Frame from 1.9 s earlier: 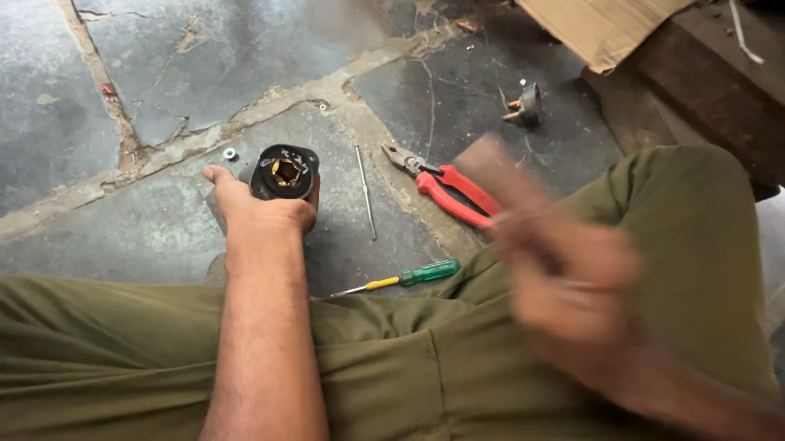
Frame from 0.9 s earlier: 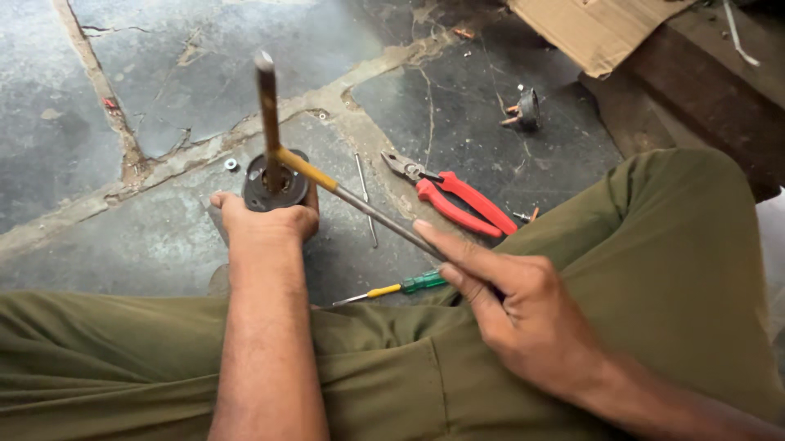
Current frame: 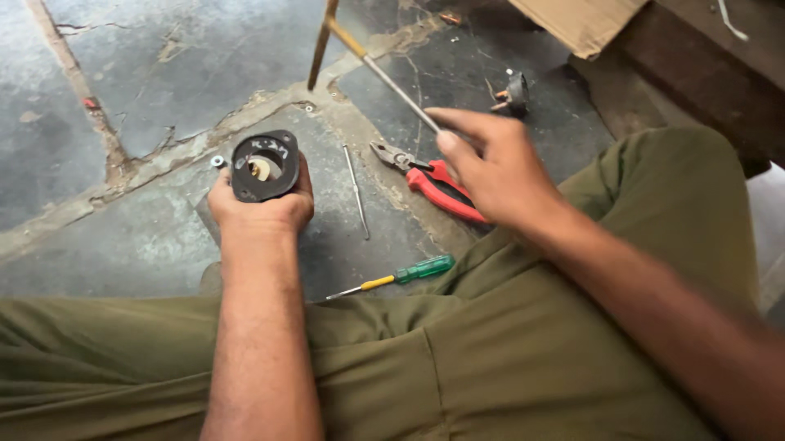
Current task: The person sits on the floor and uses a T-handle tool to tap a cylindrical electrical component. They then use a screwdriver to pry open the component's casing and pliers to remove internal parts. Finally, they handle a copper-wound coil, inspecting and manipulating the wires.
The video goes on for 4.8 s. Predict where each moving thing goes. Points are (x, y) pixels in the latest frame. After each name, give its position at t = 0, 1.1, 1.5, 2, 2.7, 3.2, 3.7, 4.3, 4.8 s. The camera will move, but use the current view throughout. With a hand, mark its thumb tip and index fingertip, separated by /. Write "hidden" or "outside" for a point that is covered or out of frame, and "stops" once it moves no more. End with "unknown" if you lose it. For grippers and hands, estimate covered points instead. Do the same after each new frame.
T-handle wrench: (364, 58) (391, 122) (392, 149) stops
black cylindrical casing: (265, 167) (381, 170) (392, 187) (468, 86) outside outside outside hidden hidden
copper-wound coil: (260, 169) (294, 189) (294, 189) (294, 189) (294, 189) (294, 189) (290, 203) (286, 218) (318, 77)
left hand: (228, 166)/(249, 133) (337, 141)/(292, 133) (340, 167)/(319, 161) (345, 178)/(329, 173) (430, 213)/(393, 238) (451, 232)/(397, 246) (373, 202)/(345, 183) (285, 214)/(266, 209) (277, 35)/(331, 71)
right hand: (441, 144)/(431, 119) (408, 181)/(416, 145) (387, 217)/(378, 160) outside (434, 56)/outside (434, 102)/(466, 16) (469, 220)/(491, 161) (406, 74)/(421, 23) (330, 90)/(337, 43)

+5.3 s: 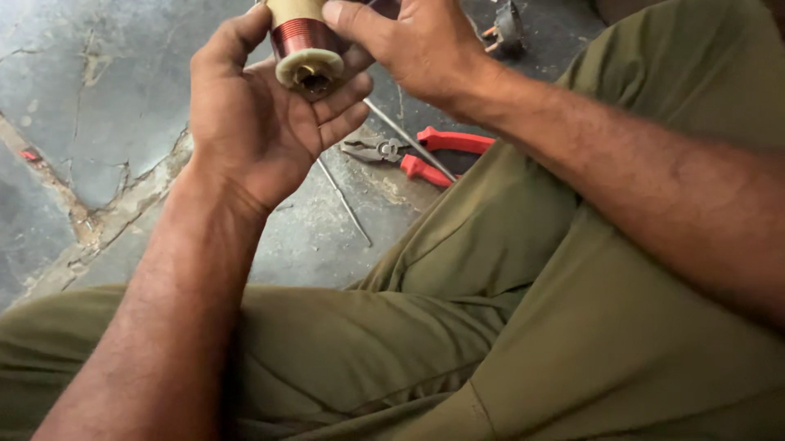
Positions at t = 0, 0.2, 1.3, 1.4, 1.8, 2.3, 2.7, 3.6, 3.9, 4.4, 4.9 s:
copper-wound coil: (304, 44) (305, 44) (324, 41) (331, 54) (341, 71) (342, 80) (344, 73) (375, 131) (378, 122) (375, 141) (375, 133)
beige tape strip: (296, 10) (293, 16) (326, 22) (329, 23) (335, 45) (334, 60) (337, 46) (363, 116) (364, 108) (362, 130) (352, 120)
left hand: (254, 7)/(349, 34) (257, 23)/(350, 35) (302, 25)/(314, 27) (299, 27)/(310, 32) (310, 46)/(312, 49) (309, 49)/(312, 58) (317, 56)/(310, 60) (334, 122)/(340, 123) (338, 121)/(341, 117) (346, 141)/(338, 145) (333, 118)/(336, 127)
right hand: (333, 5)/(323, 11) (335, 8)/(339, 23) (331, 16)/(325, 39) (330, 33)/(326, 48) (335, 61)/(332, 67) (335, 70)/(320, 68) (339, 60)/(336, 78) (378, 119)/(349, 109) (376, 112)/(354, 113) (368, 137)/(345, 109) (371, 120)/(345, 106)

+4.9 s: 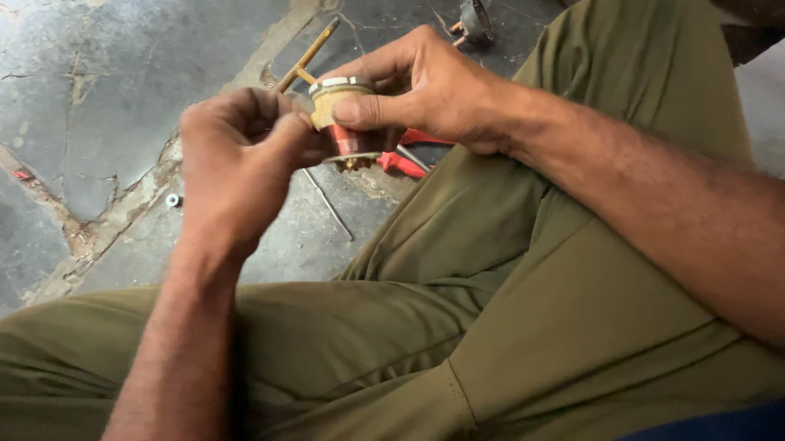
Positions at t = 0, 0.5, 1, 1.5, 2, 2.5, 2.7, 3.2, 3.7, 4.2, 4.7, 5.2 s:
copper-wound coil: (346, 123) (341, 117) (327, 88) (337, 60) (312, 79) (280, 86) (291, 77) (281, 100) (296, 120) (221, 43) (207, 65) (261, 100)
beige tape strip: (325, 110) (321, 100) (287, 92) (344, 37) (309, 70) (323, 72) (333, 73) (322, 77) hidden hidden hidden hidden
beige tape strip with narrow tail: hidden hidden hidden hidden hidden hidden hidden hidden hidden hidden (193, 52) (251, 99)
left hand: (305, 109)/(309, 118) (294, 94)/(298, 101) (265, 91)/(282, 98) (151, 66)/(218, 80) (331, 103)/(329, 88) (282, 77)/(314, 82) (317, 86)/(318, 97) (320, 129)/(282, 121) (328, 136)/(309, 144) (150, 21)/(247, 26) (116, 15)/(236, 35) (197, 66)/(270, 66)
right hand: (342, 110)/(317, 96) (341, 102)/(316, 91) (354, 66)/(306, 46) (364, 40)/(335, 37) (342, 80)/(317, 53) (340, 67)/(347, 76) (341, 62)/(348, 74) (340, 52)/(340, 70) outside (380, 132)/(374, 121) (352, 127)/(415, 120) (344, 93)/(368, 80)

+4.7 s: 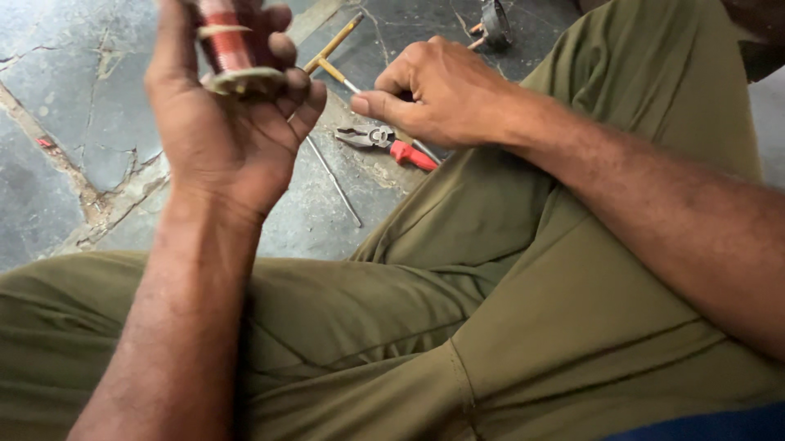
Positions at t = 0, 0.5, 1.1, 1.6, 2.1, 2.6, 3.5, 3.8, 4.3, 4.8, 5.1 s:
copper-wound coil: (237, 43) (283, 82) (276, 96) (293, 98) (302, 92) (304, 91) (301, 90) (297, 86) (298, 87) (294, 94) (292, 94)
beige tape strip with narrow tail: (224, 29) (274, 81) (266, 90) (289, 100) (305, 109) (306, 108) (304, 109) (302, 103) (302, 102) (300, 110) (295, 109)
left hand: outside/(266, 16) (226, 44)/(294, 51) (226, 51)/(268, 65) (245, 64)/(295, 58) (261, 56)/(301, 47) (264, 55)/(303, 47) (258, 58)/(296, 49) (256, 55)/(296, 49) (254, 57)/(292, 49) (252, 65)/(286, 58) (250, 62)/(285, 56)
right hand: (367, 115)/(429, 112) (363, 80)/(386, 70) (393, 117)/(409, 95) (323, 108)/(322, 72) (323, 110)/(337, 72) (328, 109)/(331, 63) (324, 106)/(330, 76) (321, 102)/(326, 69) (320, 108)/(335, 70) (318, 113)/(324, 83) (311, 128)/(335, 81)

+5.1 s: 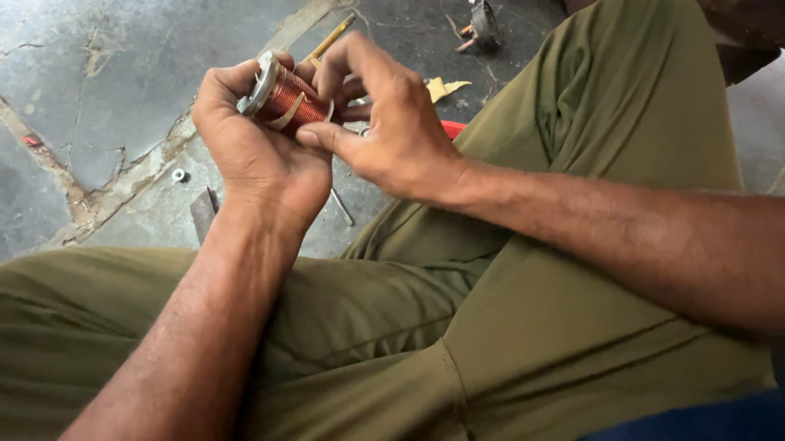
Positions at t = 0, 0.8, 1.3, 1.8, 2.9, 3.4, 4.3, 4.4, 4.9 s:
copper-wound coil: (285, 99) (297, 104) (292, 95) (292, 93) (307, 87) (310, 84) (306, 95) (305, 95) (285, 96)
beige tape strip with narrow tail: (287, 114) (295, 114) (291, 104) (297, 103) (308, 93) (321, 81) (325, 90) (321, 91) (354, 26)
left hand: (242, 67)/(277, 61) (256, 60)/(272, 68) (250, 50)/(282, 57) (248, 46)/(274, 55) (363, 103)/(340, 90) (360, 104)/(333, 78) (350, 106)/(327, 108) (349, 107)/(319, 111) (276, 63)/(300, 77)
right hand: (303, 133)/(327, 87) (323, 100)/(328, 75) (323, 90)/(323, 74) (337, 97)/(341, 82) (362, 30)/(361, 62) (344, 75)/(347, 17) (341, 72)/(363, 15) (338, 65)/(361, 10) (379, 35)/(356, 24)

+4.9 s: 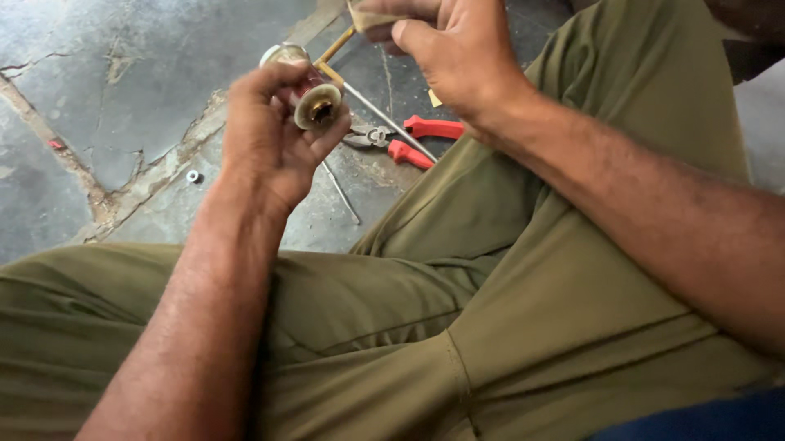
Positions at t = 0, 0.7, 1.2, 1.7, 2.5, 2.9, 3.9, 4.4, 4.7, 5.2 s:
copper-wound coil: (303, 88) (197, 41) (207, 40) (203, 38) (373, 49) (362, 68) (293, 67) (271, 77) (294, 85) (276, 72)
beige tape strip with narrow tail: (372, 18) (386, 105) (378, 108) (379, 111) (382, 118) stops
left hand: (295, 56)/(318, 70) (87, 2)/outside outside/(221, 1) outside (146, 11)/(253, 42) (232, 4)/(314, 52) (223, 27)/(300, 28) (213, 54)/(296, 31) (187, 42)/(315, 49) (162, 28)/(297, 38)
right hand: (395, 29)/(374, 18) (380, 137)/(369, 98) (388, 113)/(389, 71) (365, 110)/(394, 46) outside/(339, 23) outside/(329, 31) (341, 49)/(307, 14) (345, 38)/(306, 20) (344, 30)/(329, 14) (353, 32)/(345, 38)

